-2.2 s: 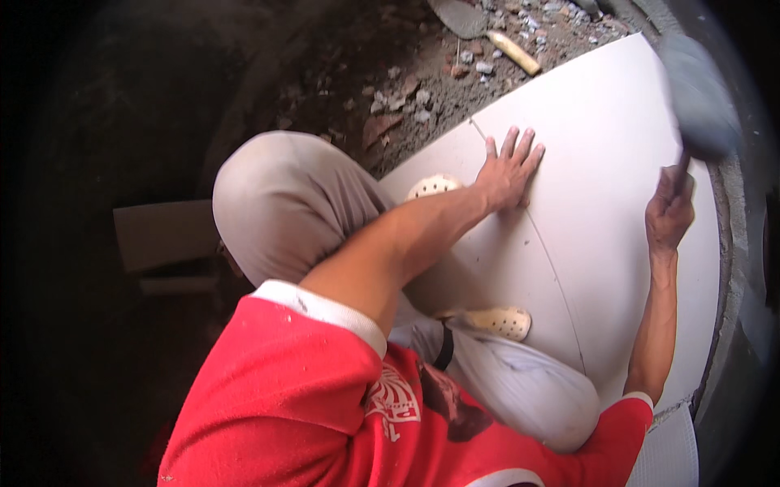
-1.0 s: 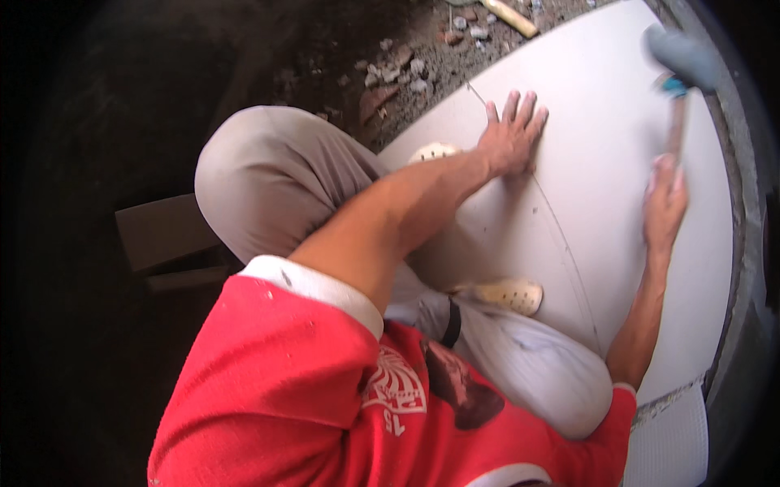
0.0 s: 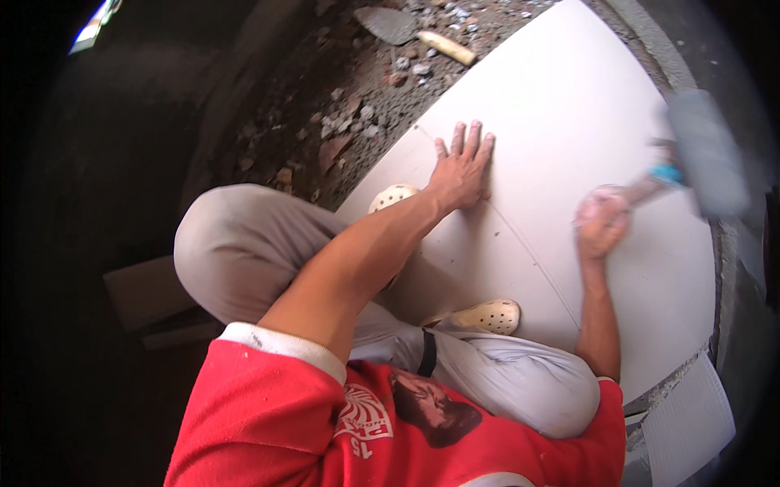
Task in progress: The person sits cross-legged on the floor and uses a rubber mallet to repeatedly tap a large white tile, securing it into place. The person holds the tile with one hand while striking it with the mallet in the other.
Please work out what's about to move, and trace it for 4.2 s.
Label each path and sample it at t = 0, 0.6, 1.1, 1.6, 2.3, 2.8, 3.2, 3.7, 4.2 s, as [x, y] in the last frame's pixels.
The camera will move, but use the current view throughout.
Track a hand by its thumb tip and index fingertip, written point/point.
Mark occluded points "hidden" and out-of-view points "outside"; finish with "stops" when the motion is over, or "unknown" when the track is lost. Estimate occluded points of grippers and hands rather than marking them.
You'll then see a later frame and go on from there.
rubber mallet with wooden handle: [676, 170] [578, 96] [571, 144] [661, 229] [656, 179] [674, 260] [612, 255] [564, 215] [547, 89]
right hand: [593, 194]/[588, 189] [571, 183]/[567, 190] [566, 206]/[568, 215] [608, 255]/[614, 251] [617, 242]/[616, 246] [596, 266]/[599, 258] [572, 274]/[580, 262] [571, 266]/[583, 258] [575, 154]/[584, 155]

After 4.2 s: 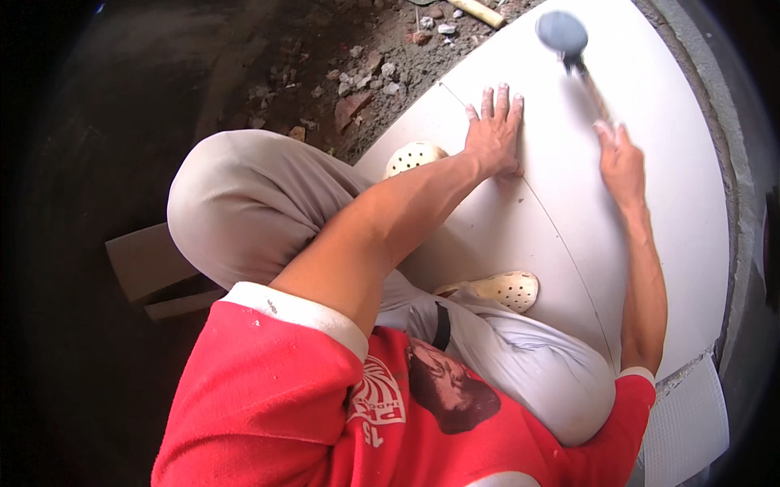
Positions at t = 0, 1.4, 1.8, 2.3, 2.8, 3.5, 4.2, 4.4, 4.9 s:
rubber mallet with wooden handle: [572, 56] [608, 238] [607, 235] [592, 259] [614, 240] [630, 203] [619, 218] [620, 223] [616, 249]
right hand: [598, 123]/[606, 127] [571, 292]/[572, 293] [566, 291]/[578, 293] [558, 297]/[562, 297] [570, 284]/[563, 287] [591, 240]/[583, 245] [569, 255]/[566, 258] [572, 267]/[576, 271] [575, 300]/[574, 306]

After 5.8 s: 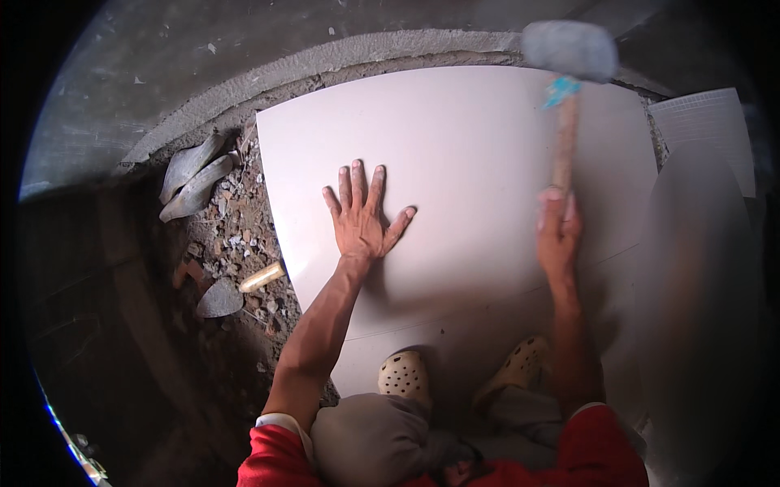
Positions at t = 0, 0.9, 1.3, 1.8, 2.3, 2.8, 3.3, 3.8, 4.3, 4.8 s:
rubber mallet with wooden handle: [568, 85] [525, 133] [646, 108] [619, 65] [578, 55] outside [401, 0] outside outside outside
right hand: [548, 197]/[541, 204] [513, 200]/[514, 193] [527, 174]/[527, 166] [508, 150]/[510, 138] [476, 160]/[485, 148] [530, 97]/[498, 96] [440, 132]/[437, 131] [425, 135]/[425, 129] [430, 136]/[425, 139] [415, 158]/[422, 147]

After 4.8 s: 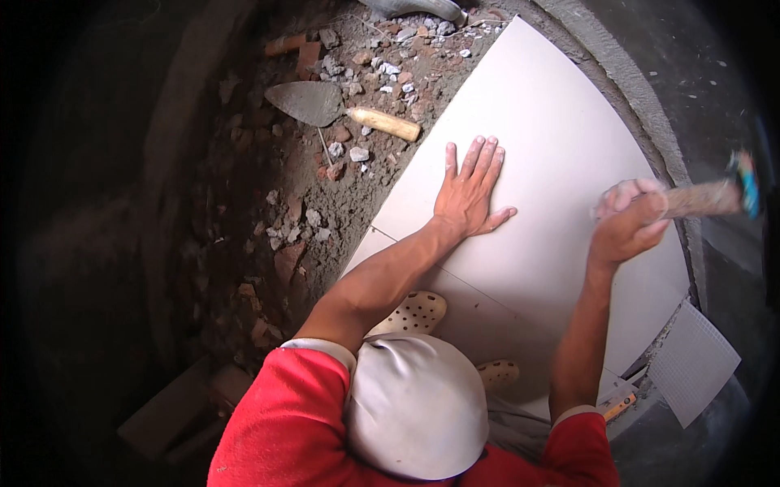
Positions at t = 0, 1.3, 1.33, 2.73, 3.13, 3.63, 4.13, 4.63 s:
rubber mallet with wooden handle: [729, 195] [698, 254] [694, 259] [665, 230] [608, 267] [655, 372] [651, 338] [641, 344]
right hand: [614, 192]/[610, 186] [635, 254]/[627, 234] [633, 257]/[629, 237] [593, 251]/[592, 240] [603, 323]/[602, 327] [650, 371]/[640, 363] [634, 342]/[625, 334] [626, 345]/[618, 339]

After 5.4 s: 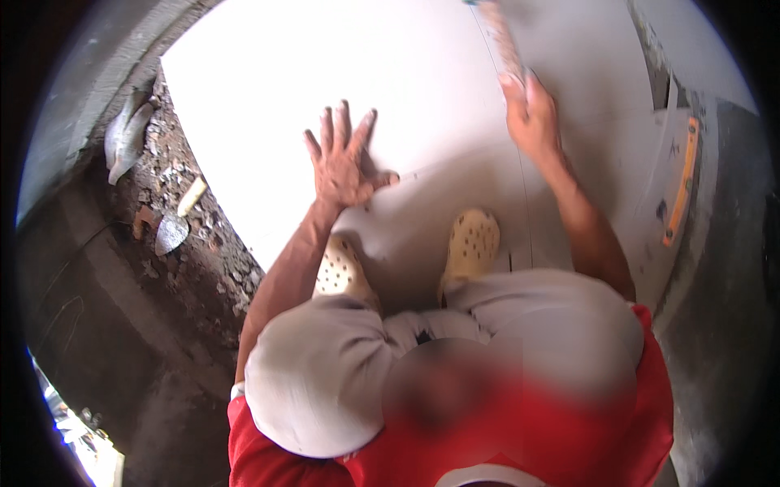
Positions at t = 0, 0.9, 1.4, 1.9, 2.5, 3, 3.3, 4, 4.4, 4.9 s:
rubber mallet with wooden handle: [494, 22] [427, 69] [426, 74] [429, 67] outside outside outside [463, 56] [445, 88] [651, 78]
left hand: [396, 181]/[373, 114] [368, 38]/outside outside [403, 29]/outside [376, 125]/[347, 46] [378, 125]/[349, 45] [379, 125]/[349, 45] [382, 163]/[352, 82] [373, 182]/[358, 100] [381, 177]/[365, 97]
right hand: [501, 91]/[507, 94] [450, 130]/[459, 135] [452, 133]/[460, 141] [453, 131]/[462, 132] outside outside/[467, 2] [446, 13]/[457, 21] [488, 108]/[500, 101] [468, 160]/[476, 153] [525, 125]/[529, 118]

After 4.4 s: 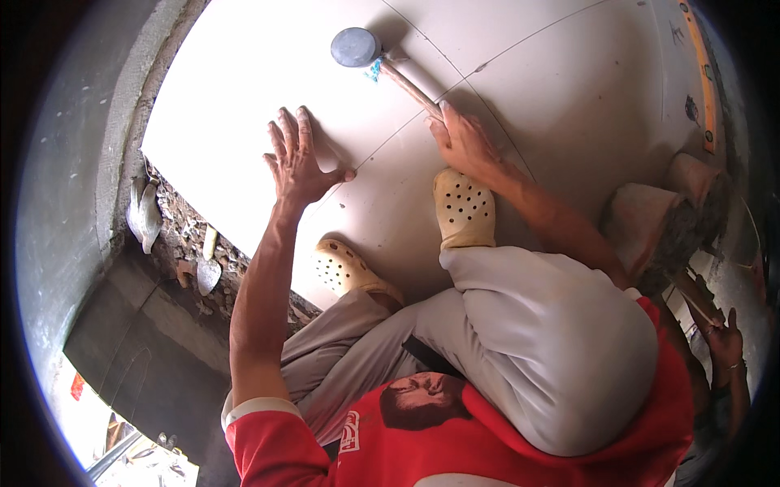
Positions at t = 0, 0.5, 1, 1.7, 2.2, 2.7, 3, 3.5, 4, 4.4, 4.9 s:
rubber mallet with wooden handle: [375, 61] outside outside [446, 19] [448, 46] [430, 53] [433, 49] outside outside outside outside
right hand: [430, 122]/[442, 110] [455, 61]/[462, 51] [480, 59]/[480, 44] [502, 93]/[508, 76] [486, 106]/[493, 89] [486, 97]/[490, 89] [486, 91]/[494, 77] [363, 16]/[367, 7] [341, 37]/[339, 20] [305, 33]/[318, 25] [321, 71]/[321, 52]

